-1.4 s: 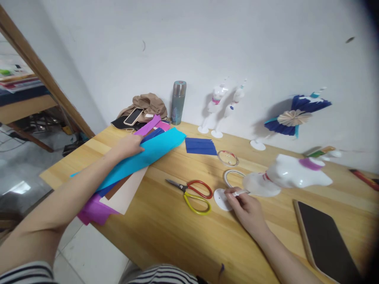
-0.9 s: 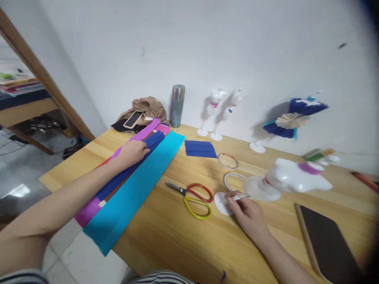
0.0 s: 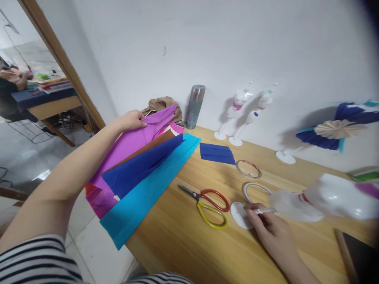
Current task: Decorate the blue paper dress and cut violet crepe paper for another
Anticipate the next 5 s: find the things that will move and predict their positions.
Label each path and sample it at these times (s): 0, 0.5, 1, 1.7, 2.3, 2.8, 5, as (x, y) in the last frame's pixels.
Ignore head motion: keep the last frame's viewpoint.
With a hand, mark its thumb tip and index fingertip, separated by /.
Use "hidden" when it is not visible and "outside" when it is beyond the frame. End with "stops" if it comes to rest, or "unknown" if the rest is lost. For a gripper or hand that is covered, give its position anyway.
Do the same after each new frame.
violet crepe paper sheet: (127, 148) (126, 139) (134, 161) (147, 193) (127, 175) (138, 175) hidden
white mini mannequin with violet collar: (320, 199) (322, 200) (319, 195) (299, 181) (292, 177) (290, 171) (301, 171)
left hand: (146, 126)/(144, 128) (140, 108)/(135, 110) unknown
right hand: (245, 210)/(244, 214) (246, 209)/(244, 215) (245, 207)/(245, 216) (245, 205)/(243, 209) (245, 204)/(243, 208) (249, 197)/(242, 199) (248, 199)/(246, 208)

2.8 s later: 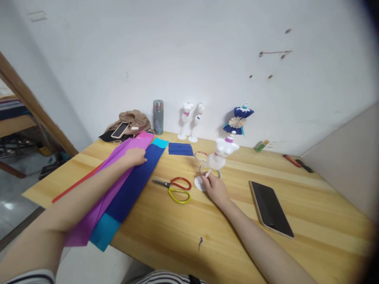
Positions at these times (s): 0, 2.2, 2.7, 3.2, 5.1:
violet crepe paper sheet: (115, 177) hidden (138, 185) (140, 186) hidden
red and yellow handled scissors: (175, 188) (175, 188) (175, 188) (175, 188) (197, 207)
right hand: (202, 176)/(201, 179) (202, 177)/(203, 185) (202, 178)/(201, 181) (207, 185)/(212, 195) (206, 211)/(193, 198)

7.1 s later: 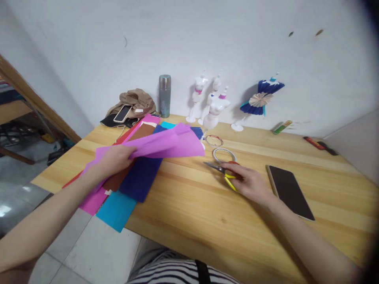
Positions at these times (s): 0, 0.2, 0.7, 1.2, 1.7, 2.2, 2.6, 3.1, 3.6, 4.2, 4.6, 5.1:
violet crepe paper sheet: (164, 161) (167, 170) (178, 174) (178, 154) (187, 144) (187, 141) (183, 162) (194, 176) (187, 179) (190, 181) (190, 183) (189, 193)
red and yellow handled scissors: (226, 174) (252, 179) (245, 172) (201, 230) (194, 227) (194, 227) (194, 227) (194, 227) (194, 227) hidden hidden hidden
right hand: (230, 176)/(218, 165) (246, 181)/(240, 170) (227, 176)/(230, 162) (211, 221)/(190, 214) (206, 187)/(195, 177) (222, 197)/(204, 188) (211, 222)/(200, 188) (215, 211)/(202, 198) (214, 210)/(230, 215) (219, 216)/(221, 215) (214, 217)/(226, 220) (214, 246)/(214, 259)

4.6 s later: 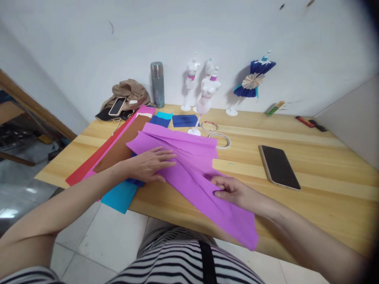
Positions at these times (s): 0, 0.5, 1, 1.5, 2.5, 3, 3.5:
violet crepe paper sheet: (187, 166) (186, 175) (184, 177) (184, 175) (183, 173) (189, 173) (190, 172)
left hand: (164, 179)/(176, 164) (158, 176)/(160, 183) (172, 181)/(166, 179) (175, 185)/(165, 176) (163, 186)/(161, 188) (162, 165)/(162, 167) (172, 164)/(173, 165)
right hand: (209, 192)/(220, 194) (209, 217)/(210, 227) (213, 220)/(201, 208) (213, 210)/(200, 200) (210, 239)/(197, 204) (225, 210)/(212, 204) unknown

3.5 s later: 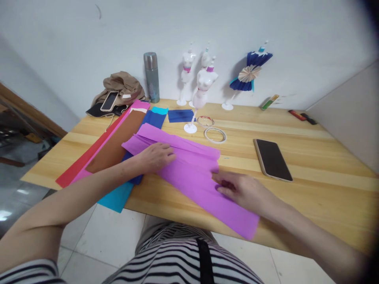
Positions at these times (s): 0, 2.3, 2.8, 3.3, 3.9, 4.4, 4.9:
violet crepe paper sheet: (187, 167) (181, 159) (156, 145) (153, 147) (152, 146) (155, 149) (163, 145)
red and yellow handled scissors: hidden hidden (189, 178) (189, 178) (199, 190) (200, 185) (207, 165)
left hand: (168, 160)/(169, 162) (161, 157)/(159, 160) (125, 127)/(118, 130) (129, 136)/(127, 134) (134, 138)/(132, 131) (137, 146)/(138, 141) (144, 136)/(146, 133)

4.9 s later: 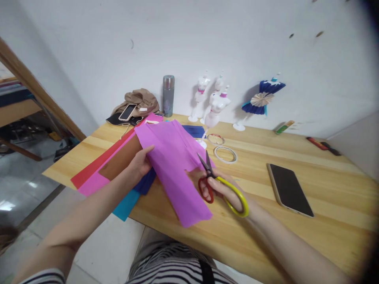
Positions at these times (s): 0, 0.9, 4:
red and yellow handled scissors: (217, 185) (219, 194) (221, 204)
left hand: (157, 147)/(159, 144) (157, 157)/(156, 153) (155, 162)/(155, 167)
right hand: (207, 178)/(203, 182) (207, 198)/(206, 187) (219, 204)/(203, 195)

